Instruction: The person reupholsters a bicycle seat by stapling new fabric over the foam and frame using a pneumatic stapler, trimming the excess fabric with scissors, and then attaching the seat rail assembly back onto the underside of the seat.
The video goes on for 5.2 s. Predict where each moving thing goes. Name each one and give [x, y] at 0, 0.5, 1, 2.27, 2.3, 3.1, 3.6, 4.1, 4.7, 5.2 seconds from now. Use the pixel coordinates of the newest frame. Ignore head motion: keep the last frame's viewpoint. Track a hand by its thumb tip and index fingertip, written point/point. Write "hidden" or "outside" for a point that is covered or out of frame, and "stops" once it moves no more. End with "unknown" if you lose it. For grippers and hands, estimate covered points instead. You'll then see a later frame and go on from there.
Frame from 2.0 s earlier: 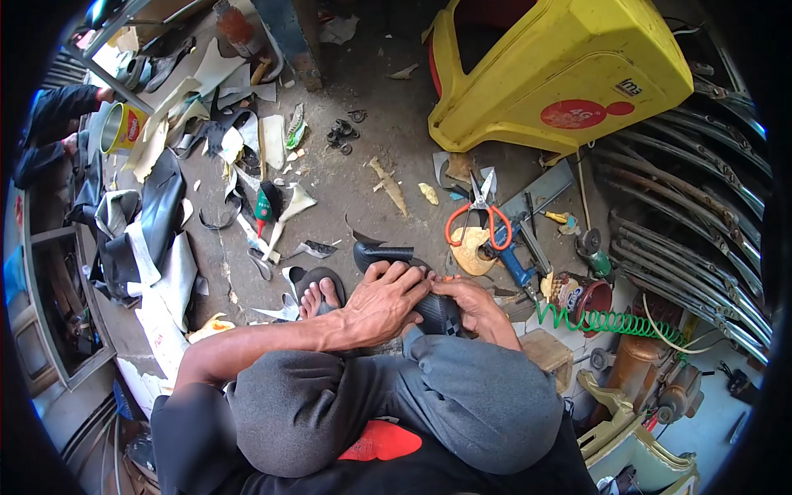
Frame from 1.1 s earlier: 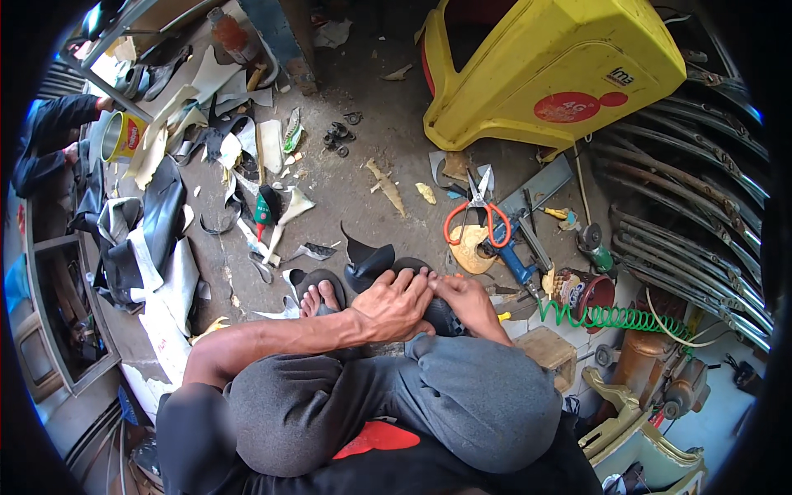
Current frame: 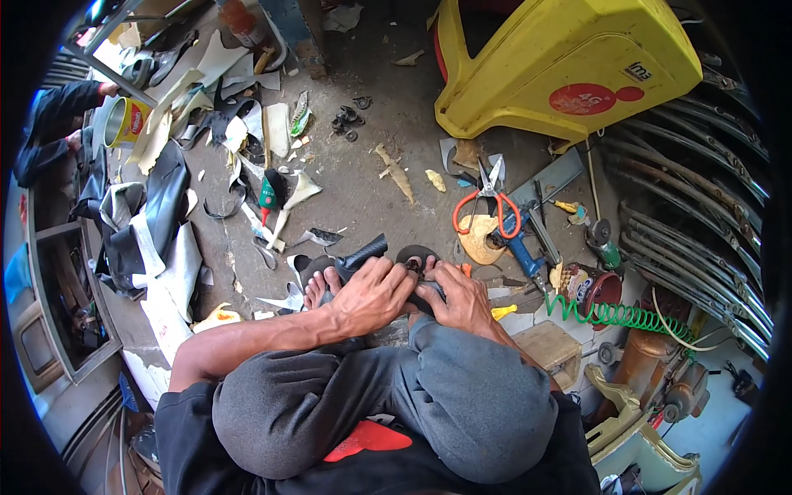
black bicycle seat: [412, 282] [407, 275] [387, 172] [425, 186] [427, 186] stops
blue pneumatic stapler: [520, 250] [520, 250] [520, 250] [513, 238] [513, 237] [471, 230] [446, 226] [456, 223] [456, 224] [478, 216]
left hand: [409, 312]/[407, 279] [410, 310]/[395, 277] [372, 223]/[375, 207] [412, 247]/[420, 214] stops

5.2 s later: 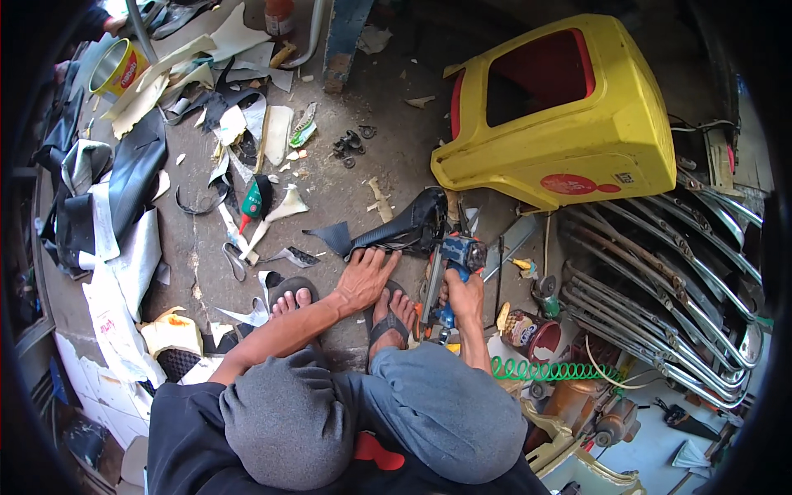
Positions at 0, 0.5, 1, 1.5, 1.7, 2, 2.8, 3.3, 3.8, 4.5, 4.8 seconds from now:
blue pneumatic stapler: [458, 266] [442, 263] [435, 272] [430, 273] [427, 272] [425, 266] [416, 268] [413, 278] [408, 275] [398, 272] [403, 271]
left hand: [383, 285]/[396, 252] [383, 288]/[396, 256] [380, 281]/[394, 250] [380, 280]/[393, 247] [378, 277]/[386, 248] [376, 266]/[386, 241] [370, 270]/[385, 252] [365, 266]/[379, 253] [368, 265]/[381, 258] [366, 273]/[371, 269] [366, 273]/[374, 268]
right hand: [446, 271]/[444, 282] [431, 269]/[431, 280] [425, 282]/[424, 289] [421, 284]/[422, 288] [417, 283]/[420, 285] [414, 276]/[416, 279] [402, 279]/[411, 291] [399, 294]/[407, 301] [397, 293]/[403, 301] [385, 285]/[399, 292] [391, 284]/[404, 290]

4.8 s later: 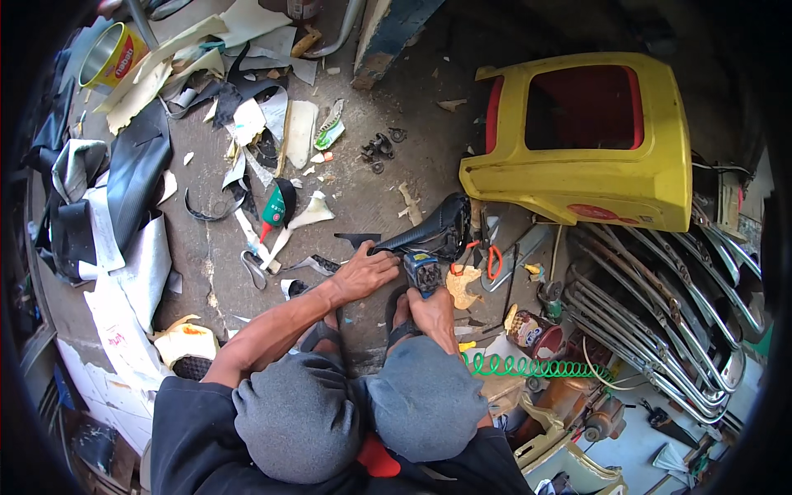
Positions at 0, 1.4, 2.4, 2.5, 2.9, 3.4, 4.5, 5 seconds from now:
black bicycle seat: [433, 230] [426, 223] [429, 226] [428, 224] [416, 198] [397, 187] [407, 192] [396, 201]
blue pneumatic stapler: [423, 276] [431, 281] [434, 276] [432, 275] [453, 300] [461, 313] [480, 317] [480, 317]
left hand: [387, 277]/[394, 271] [402, 242]/[393, 232] [405, 245]/[400, 233] [404, 244]/[399, 233] [393, 226]/[385, 212] [382, 214]/[368, 206] [399, 233]/[383, 217] [399, 267]/[398, 260]
right hand: [413, 290]/[423, 293] [420, 294]/[428, 292] [422, 293]/[427, 299] [424, 292]/[429, 298] [450, 314]/[459, 303] [460, 330]/[477, 313] [429, 210]/[416, 191] [416, 220]/[410, 222]

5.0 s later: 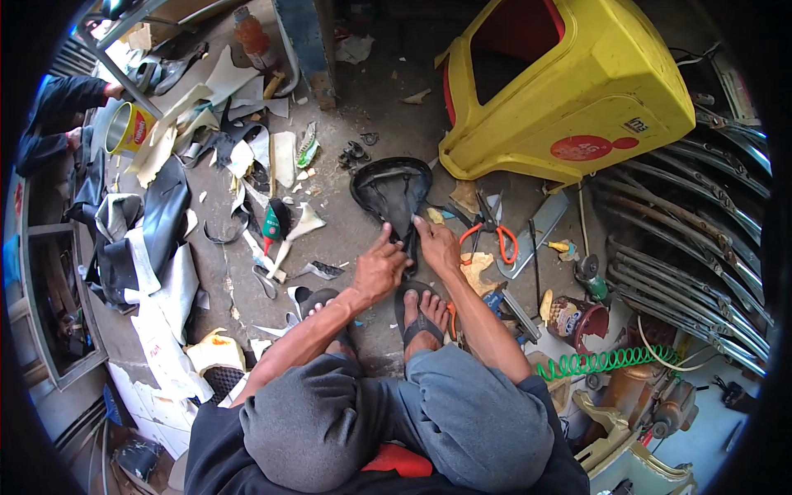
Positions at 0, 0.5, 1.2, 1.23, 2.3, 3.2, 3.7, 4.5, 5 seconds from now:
black bicycle seat: [395, 200] [402, 200] [406, 200] [406, 200] [421, 204] stops
blue pneumatic stapler: [501, 306] [501, 306] [468, 309] [456, 310] [416, 291] [445, 288] [437, 275] [439, 279] [440, 289]
right hand: [417, 214]/[418, 220] [427, 222]/[432, 225] [474, 327]/[477, 299] [467, 326]/[468, 297] [434, 308]/[437, 286] [449, 307]/[455, 292] [442, 296]/[451, 294] [464, 295]/[452, 268] [464, 308]/[456, 282]

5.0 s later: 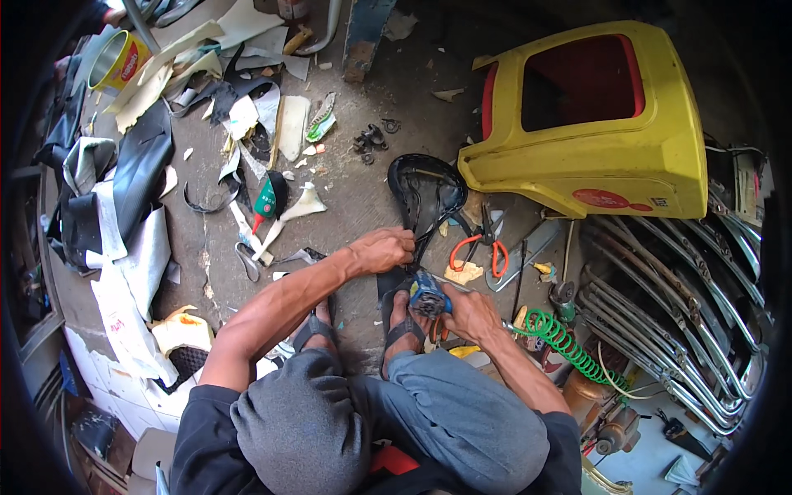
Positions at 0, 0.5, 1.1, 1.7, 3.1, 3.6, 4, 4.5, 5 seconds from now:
black bicycle seat: [423, 203] [424, 202] [420, 203] [417, 202] [422, 197] [421, 196] [413, 192] stops
blue pneumatic stapler: [432, 297] [432, 281] [468, 316] [507, 347] stops
orange-handled scissors: [483, 245] [483, 245] [483, 245] [487, 247] [463, 333] [451, 356] [472, 314] stops
thin utility knife: hidden hidden hidden [442, 353] [442, 353] [442, 353] [430, 352] [457, 290] [437, 235]
left hand: [401, 265]/[402, 261] [402, 268]/[401, 262] [400, 267]/[411, 260] [418, 260]/[420, 243] [428, 267]/[439, 256] [429, 231]/[427, 220] [424, 231]/[419, 221] stops
right hand: [447, 315]/[443, 288] [447, 296]/[446, 271] [471, 336]/[482, 304] [479, 269]/[503, 252] [452, 322]/[456, 316] [446, 361]/[452, 345] [426, 362]/[432, 354] [448, 300]/[455, 281] [428, 265]/[439, 237]

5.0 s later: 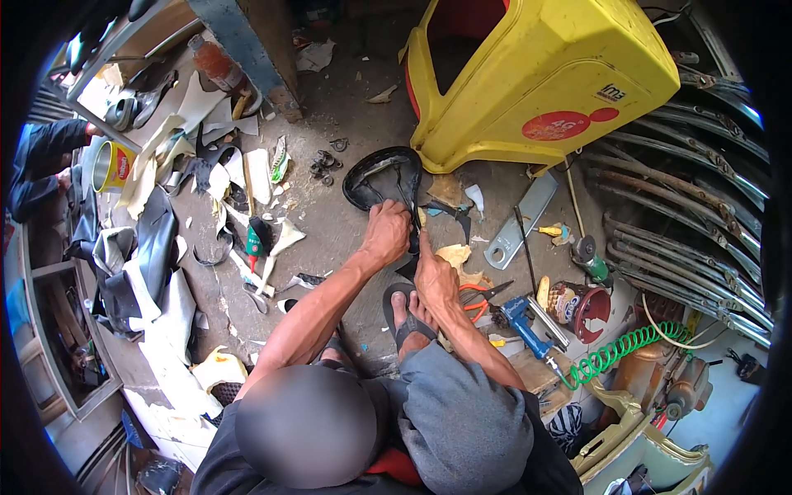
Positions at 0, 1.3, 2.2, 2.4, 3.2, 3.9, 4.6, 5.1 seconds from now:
orange-handled scissors: [476, 297] [476, 297] [476, 297] [476, 297] [476, 297] [475, 300] [458, 320] [436, 308]
thin utility knife: [420, 229] [428, 242] [438, 257] [429, 262] [421, 260] [455, 335] hidden hidden
left hand: [408, 230]/[406, 225] [414, 237]/[408, 229] [413, 255]/[409, 240] [408, 250]/[409, 241] [407, 247]/[407, 242] [403, 259]/[405, 243] [398, 254]/[400, 244] [414, 240]/[411, 231]
right hand: [422, 261]/[426, 231] [425, 286]/[437, 248] [441, 279]/[445, 255] [432, 281]/[436, 256] [418, 292]/[430, 259] [474, 306]/[486, 302] [454, 316]/[474, 303] [435, 327]/[444, 320]

